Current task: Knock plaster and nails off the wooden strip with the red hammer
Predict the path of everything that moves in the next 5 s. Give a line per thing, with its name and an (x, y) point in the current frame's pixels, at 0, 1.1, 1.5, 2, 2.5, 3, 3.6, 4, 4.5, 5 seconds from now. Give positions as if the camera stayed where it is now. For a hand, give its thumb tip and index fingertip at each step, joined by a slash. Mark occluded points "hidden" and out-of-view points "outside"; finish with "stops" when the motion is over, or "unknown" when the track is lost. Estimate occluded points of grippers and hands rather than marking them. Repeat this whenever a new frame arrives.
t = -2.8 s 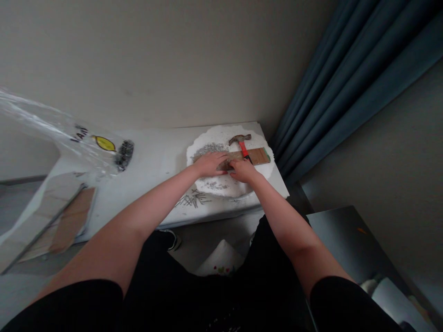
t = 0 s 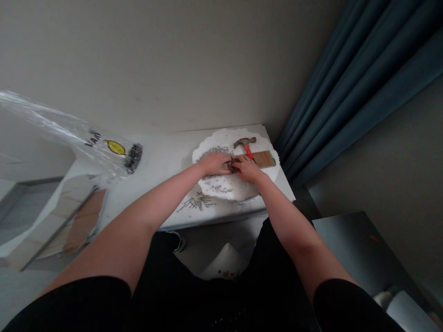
left hand: (231, 172)/(231, 166) (230, 172)/(231, 163) (231, 173)/(231, 162) (231, 173)/(234, 164) (234, 167)/(233, 164) (231, 173)/(231, 173) (232, 171)/(233, 165) (231, 171)/(232, 165) (214, 168)/(217, 160) (184, 193)/(182, 192)
right hand: (236, 171)/(231, 167) (234, 169)/(229, 164) (235, 168)/(231, 164) (237, 169)/(233, 167) (238, 169)/(233, 166) (238, 169)/(233, 167) (238, 169)/(233, 167) (237, 169)/(232, 168) (231, 166)/(230, 161) (223, 171)/(220, 169)

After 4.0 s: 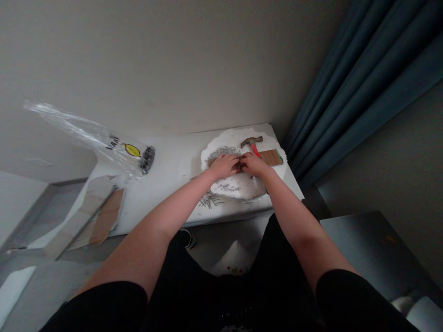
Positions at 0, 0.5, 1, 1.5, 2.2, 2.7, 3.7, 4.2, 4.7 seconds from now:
left hand: (239, 170)/(240, 164) (222, 167)/(224, 160) (194, 192)/(192, 191) (203, 179)/(202, 175) (222, 175)/(221, 161) (220, 177)/(223, 168) (232, 176)/(231, 162) (232, 177)/(230, 163) (214, 163)/(210, 155)
right hand: (244, 168)/(240, 167) (239, 165)/(238, 161) (231, 171)/(228, 168) (230, 174)/(227, 172) (230, 173)/(228, 173) (235, 173)/(228, 170) (237, 175)/(230, 168) (237, 174)/(230, 169) (244, 171)/(238, 164)

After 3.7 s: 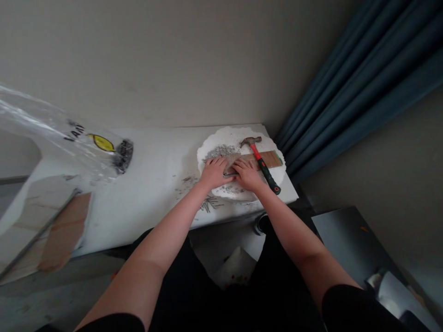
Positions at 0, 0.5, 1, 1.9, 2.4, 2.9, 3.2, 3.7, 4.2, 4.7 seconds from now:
left hand: (233, 177)/(231, 163) (233, 178)/(230, 164) (214, 163)/(209, 154) (192, 202)/(191, 202) (223, 167)/(224, 164) (226, 168)/(226, 167) stops
right hand: (238, 176)/(230, 168) (238, 175)/(230, 169) (247, 172)/(239, 165) (261, 170)/(264, 164) (260, 171)/(264, 164) (260, 171)/(263, 164) (260, 172)/(263, 163) (260, 171)/(263, 159) stops

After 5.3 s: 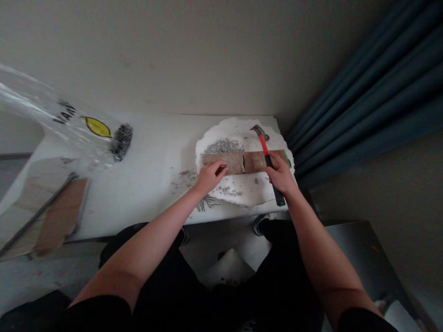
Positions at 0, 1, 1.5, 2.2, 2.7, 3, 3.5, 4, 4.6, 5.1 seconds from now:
red and black claw hammer: (267, 155) (253, 183) (251, 187) (253, 184) (250, 189) (248, 191) (246, 194) (246, 191) (271, 171) (267, 173)
left hand: (226, 169)/(227, 166) (227, 171)/(224, 160) (227, 171)/(224, 160) (227, 172)/(224, 160) (227, 172)/(224, 160) (227, 172)/(225, 157) (220, 172)/(220, 155) (219, 166)/(219, 153) (198, 191)/(195, 190) (200, 186)/(198, 184)
right hand: (266, 171)/(267, 154) (258, 210)/(253, 179) (257, 210)/(250, 179) (256, 211)/(250, 181) (256, 213)/(249, 183) unknown

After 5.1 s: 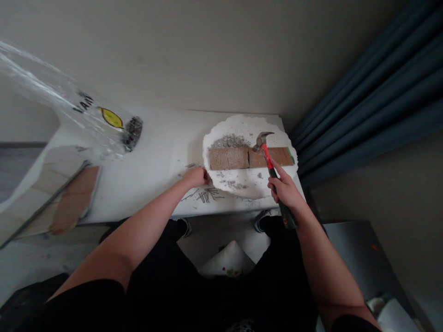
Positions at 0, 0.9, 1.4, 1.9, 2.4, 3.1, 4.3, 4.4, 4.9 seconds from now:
red and black claw hammer: (271, 167) (269, 166) (269, 166) (269, 166) (268, 166) hidden (252, 182) (255, 180) (250, 182)
left hand: (205, 178)/(203, 177) (235, 161)/(234, 161) (235, 162)/(234, 161) (235, 162)/(234, 161) (235, 161)/(234, 161) (236, 162)/(232, 154) (233, 165)/(231, 151) (233, 165)/(230, 150) (228, 164)/(227, 147)

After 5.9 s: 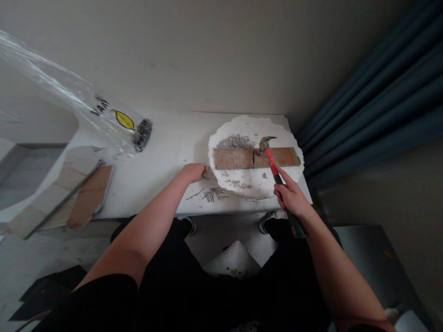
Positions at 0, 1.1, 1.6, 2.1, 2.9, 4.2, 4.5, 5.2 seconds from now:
red and black claw hammer: (274, 172) (273, 169) (273, 169) (272, 170) (271, 171) (263, 177) (261, 180) (261, 180)
left hand: (200, 179)/(203, 177) (199, 171)/(201, 169) (219, 149)/(218, 147) (241, 159)/(241, 158) (241, 162)/(239, 162) (240, 163)/(238, 154) stops

